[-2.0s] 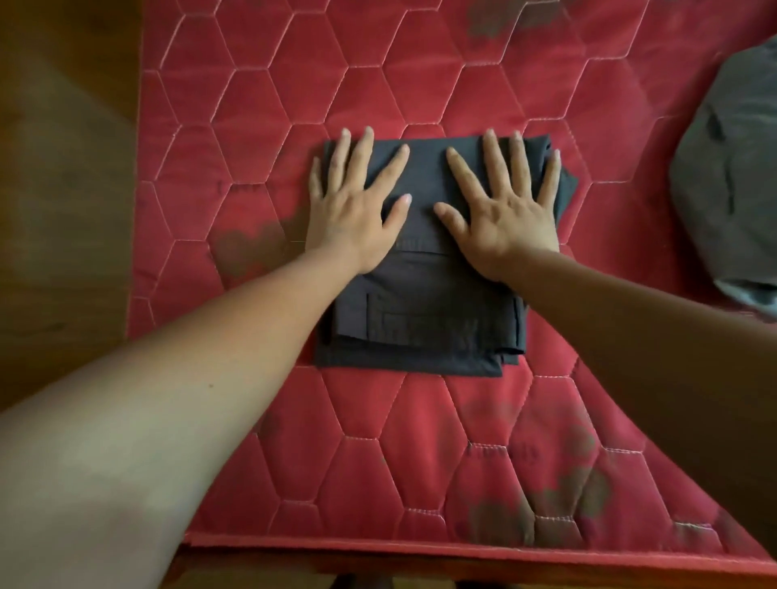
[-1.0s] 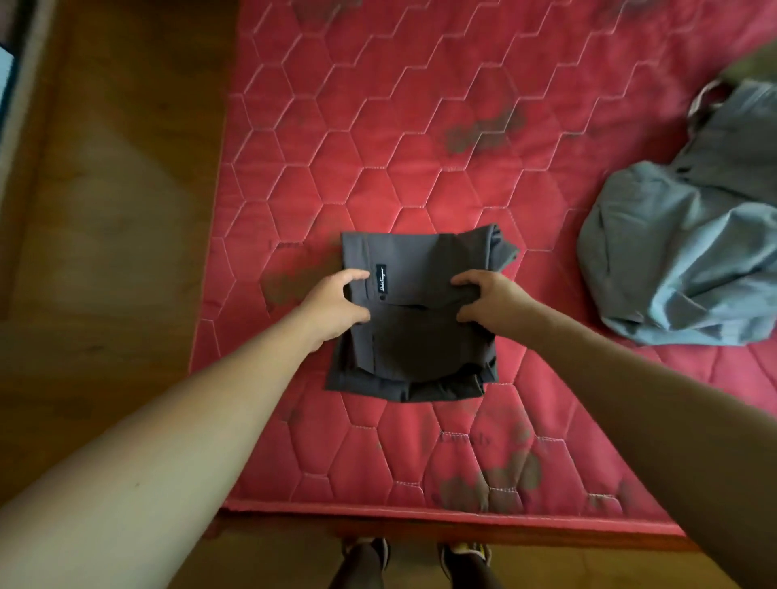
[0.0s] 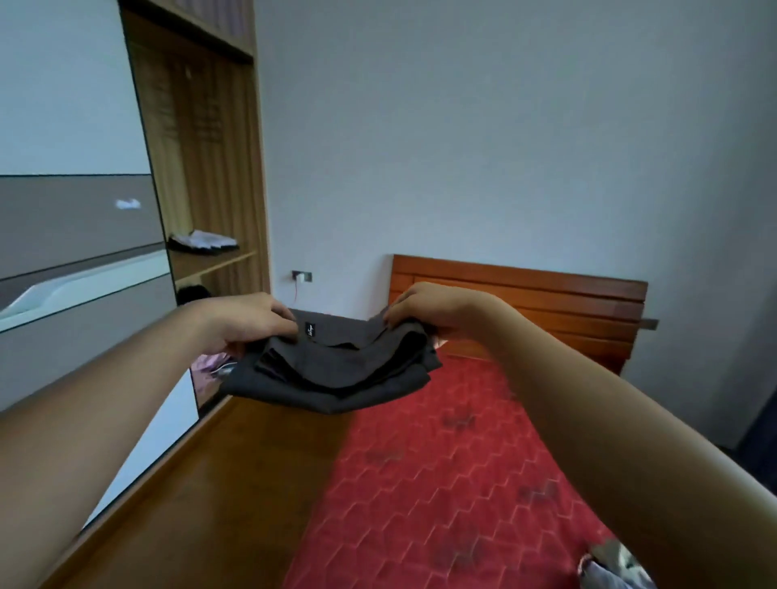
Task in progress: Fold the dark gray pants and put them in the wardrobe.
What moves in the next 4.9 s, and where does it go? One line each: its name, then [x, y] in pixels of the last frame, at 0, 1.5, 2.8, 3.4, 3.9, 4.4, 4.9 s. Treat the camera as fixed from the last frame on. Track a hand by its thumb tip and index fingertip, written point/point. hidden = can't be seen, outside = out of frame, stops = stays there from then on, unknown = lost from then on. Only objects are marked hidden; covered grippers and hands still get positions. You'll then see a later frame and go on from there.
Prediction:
dark gray pants: [338, 359] [128, 251] [259, 213] [237, 215] [202, 223] [166, 240] [132, 258]
left hand: [300, 336]/[302, 333] [92, 229]/[98, 226] [246, 204]/[247, 201] [222, 210]/[220, 207] [188, 220]/[180, 218] [154, 240]/[143, 237] [118, 257]/[103, 254]
right hand: [387, 328]/[394, 335] [154, 229]/[165, 238] [274, 203]/[274, 206] [249, 205]/[245, 205] [212, 215]/[206, 213] [176, 233]/[167, 232] [144, 251]/[135, 252]

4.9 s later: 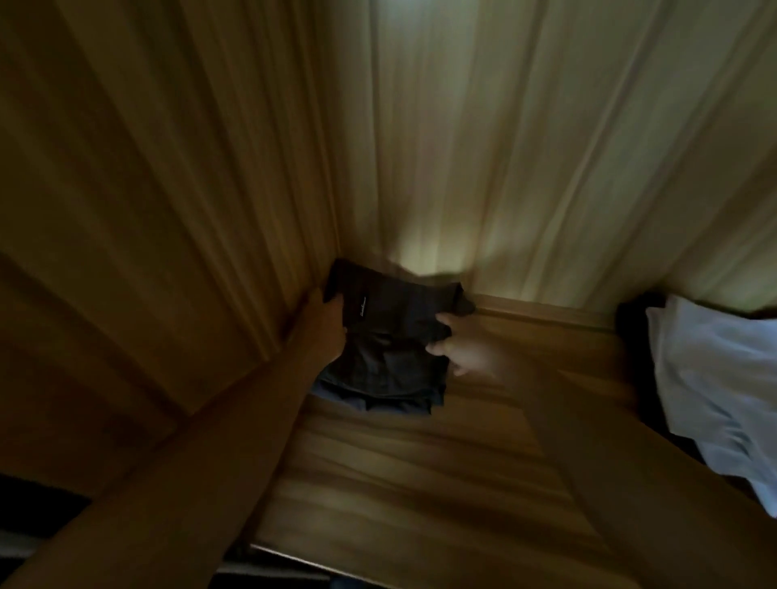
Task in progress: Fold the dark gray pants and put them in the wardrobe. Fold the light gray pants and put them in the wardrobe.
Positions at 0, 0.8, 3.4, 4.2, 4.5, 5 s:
left hand: [347, 325]/[340, 291] [383, 341]/[371, 316] unknown
right hand: [426, 343]/[436, 316] [390, 341]/[410, 311] unknown

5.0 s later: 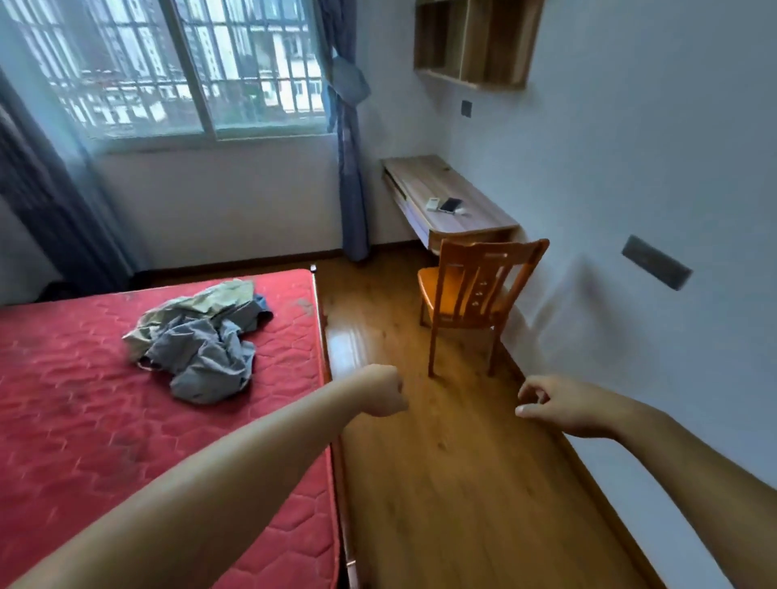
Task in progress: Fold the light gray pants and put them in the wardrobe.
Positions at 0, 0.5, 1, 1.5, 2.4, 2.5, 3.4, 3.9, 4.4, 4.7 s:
light gray pants: [206, 355] [206, 355] [206, 355] [206, 355] [204, 345] [207, 337] [138, 250] [122, 263] [139, 275] [174, 275]
left hand: [404, 402]/[396, 398] [307, 334]/[300, 345] [236, 324]/[228, 330] [231, 347]/[215, 353] [231, 385]/[227, 387] [218, 375]/[220, 374] [65, 201]/[68, 194] outside outside [18, 198]/[33, 199]
right hand: [514, 408]/[516, 396] [378, 310]/[378, 306] [287, 290]/[283, 290] [260, 317]/[252, 320] [237, 362]/[235, 362] [231, 355]/[229, 351] [81, 177]/[78, 171] [48, 128]/[34, 124] [62, 177]/[55, 188] [56, 172]/[49, 178]

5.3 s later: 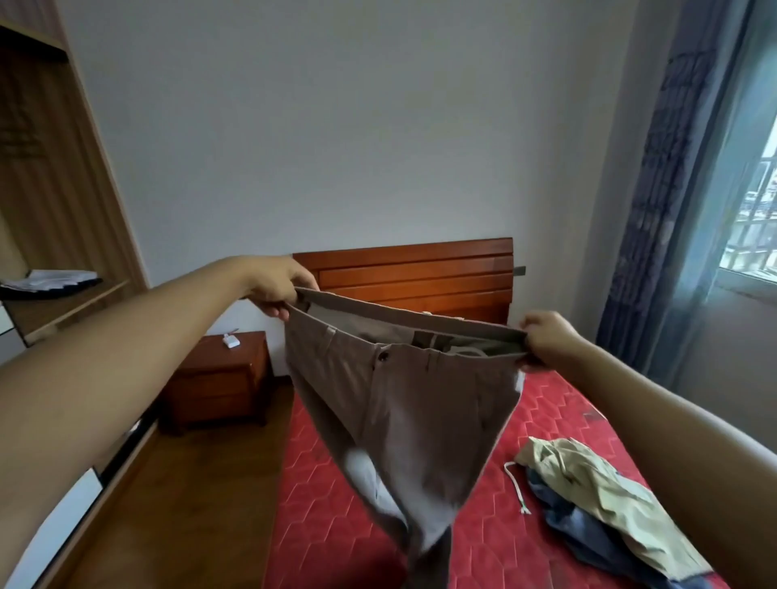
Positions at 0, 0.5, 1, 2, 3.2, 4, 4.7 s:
light gray pants: [413, 449] [486, 462] [508, 447] [400, 410] [435, 403] [507, 396] [514, 384]
left hand: [287, 299]/[316, 305] [399, 387]/[407, 369] [406, 430]/[430, 433] [263, 256]/[279, 263] [333, 251]/[324, 253] [498, 266]/[501, 239] [480, 245]/[482, 208]
right hand: [536, 339]/[518, 340] [493, 292]/[477, 293] [550, 260]/[521, 273] [521, 246]/[515, 257] [549, 253]/[547, 259] [517, 261]/[514, 252] [562, 260]/[572, 247]

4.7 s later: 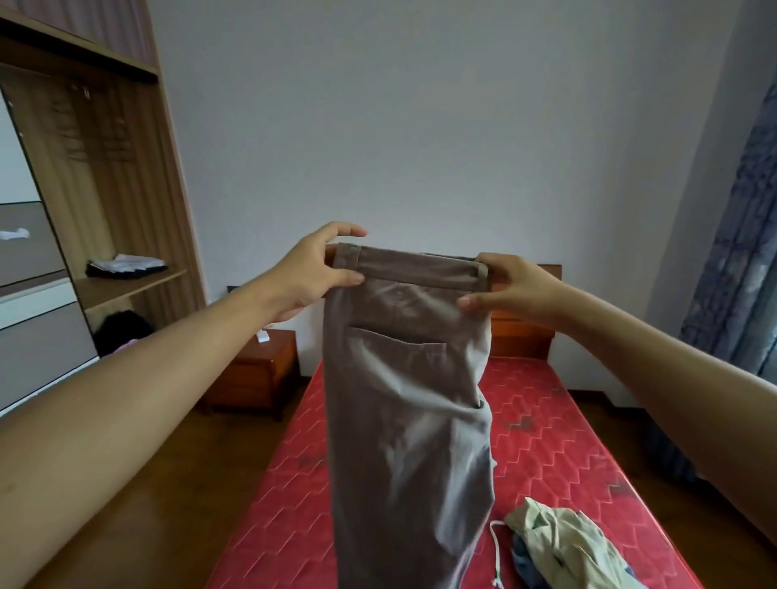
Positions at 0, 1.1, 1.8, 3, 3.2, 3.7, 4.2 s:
light gray pants: [409, 443] [387, 393] [282, 383] [233, 410] [251, 421] [195, 421] [287, 453]
left hand: [360, 279]/[367, 238] [353, 194]/[359, 187] [189, 194]/[202, 187] [162, 258]/[182, 235] [189, 253]/[203, 231] [99, 194]/[132, 190] [240, 275]/[248, 272]
right hand: [458, 307]/[474, 293] [484, 366]/[478, 393] [345, 343]/[354, 356] [259, 264]/[264, 271] [266, 260]/[283, 259] [255, 198]/[255, 217] [345, 286]/[347, 274]

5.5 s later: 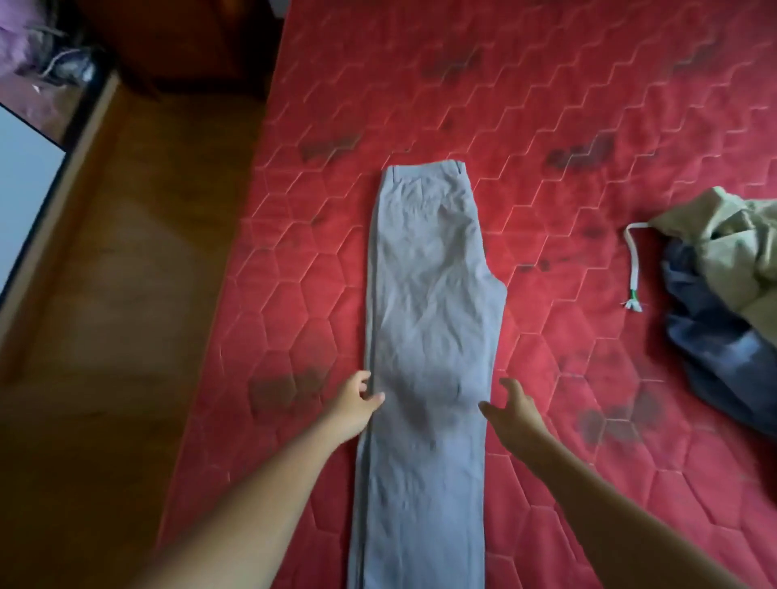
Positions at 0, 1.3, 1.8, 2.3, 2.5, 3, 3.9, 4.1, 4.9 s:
light gray pants: [430, 370] [423, 402] [420, 403] [421, 411] [420, 411] [419, 418] [419, 426] [419, 419] [421, 388]
left hand: [383, 399]/[369, 381] [377, 514]/[371, 513] [377, 587]/[362, 583] outside outside outside outside [339, 575]/[362, 558] [372, 499]/[376, 489]
right hand: [481, 406]/[498, 385] [446, 550]/[445, 549] outside outside outside outside outside outside/[462, 581] [456, 501]/[450, 499]

